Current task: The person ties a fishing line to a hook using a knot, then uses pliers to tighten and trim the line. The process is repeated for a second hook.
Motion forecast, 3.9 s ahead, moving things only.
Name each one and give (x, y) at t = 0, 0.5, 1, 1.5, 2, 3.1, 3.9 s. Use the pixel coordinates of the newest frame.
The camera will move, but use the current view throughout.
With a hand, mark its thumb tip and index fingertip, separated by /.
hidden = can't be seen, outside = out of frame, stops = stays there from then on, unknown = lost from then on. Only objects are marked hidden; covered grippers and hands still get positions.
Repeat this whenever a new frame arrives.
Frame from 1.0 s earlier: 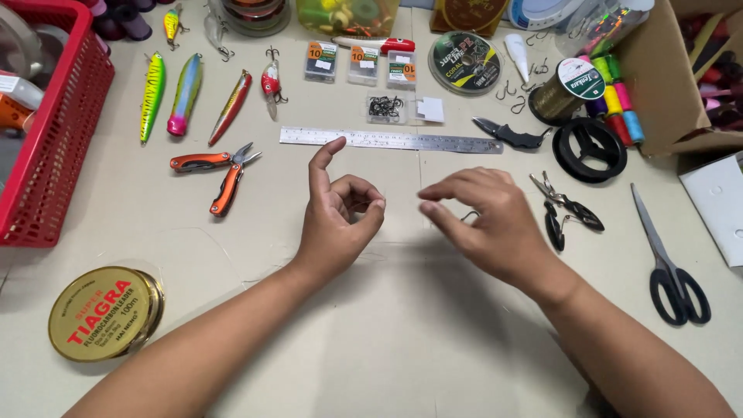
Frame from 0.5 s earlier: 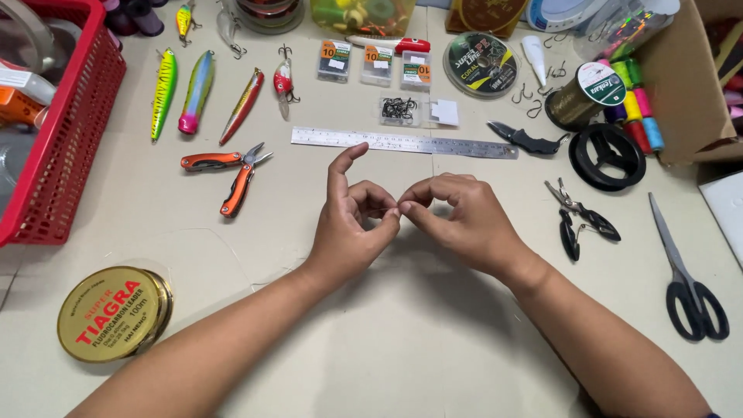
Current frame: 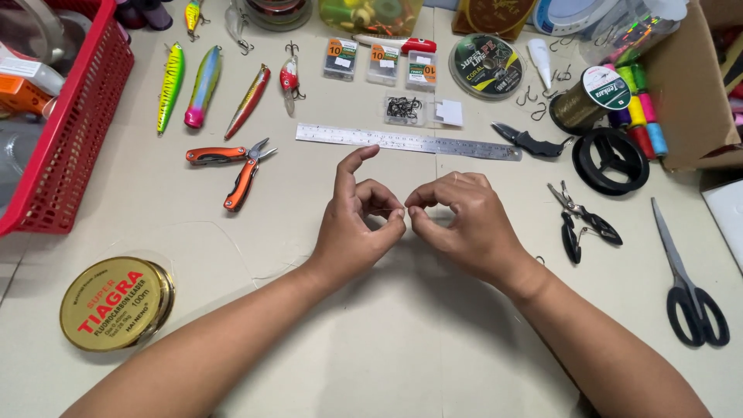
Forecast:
black-handled fishing pliers: (577, 218) (577, 218) (577, 218) (577, 218) (577, 218) (576, 217) (497, 231)
left hand: (397, 215)/(373, 150) (399, 219)/(375, 152) (401, 218)/(386, 158) (401, 218)/(390, 168) (406, 210)/(409, 204) (399, 201)/(400, 208) (409, 211)/(413, 222)
right hand: (411, 210)/(409, 205) (409, 209)/(409, 208) (413, 211)/(412, 212) (415, 210)/(411, 212) (417, 202)/(418, 200) (566, 226)/(592, 195) (501, 250)/(489, 204)

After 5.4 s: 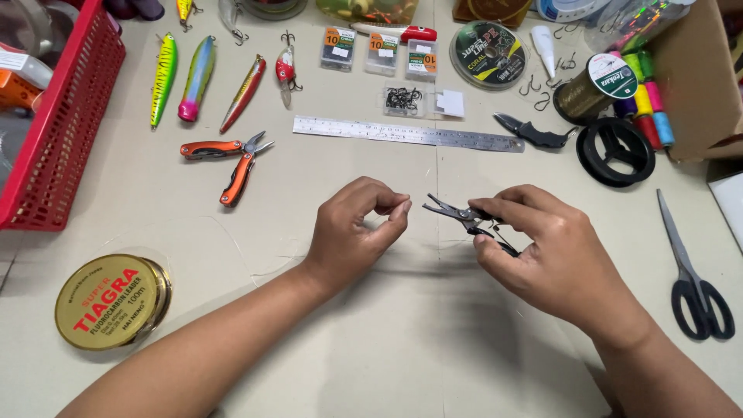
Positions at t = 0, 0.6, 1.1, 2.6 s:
black-handled fishing pliers: (476, 221) (466, 218) (457, 220) (451, 223)
clear fishing line: (410, 201) (417, 211) stops
left hand: (401, 204)/(396, 213) (412, 214)/(409, 219) (413, 217)/(414, 221) (413, 222)/(419, 224)
right hand: (485, 240)/(472, 206) (470, 237)/(467, 195) (457, 235)/(459, 189) (450, 234)/(459, 206)

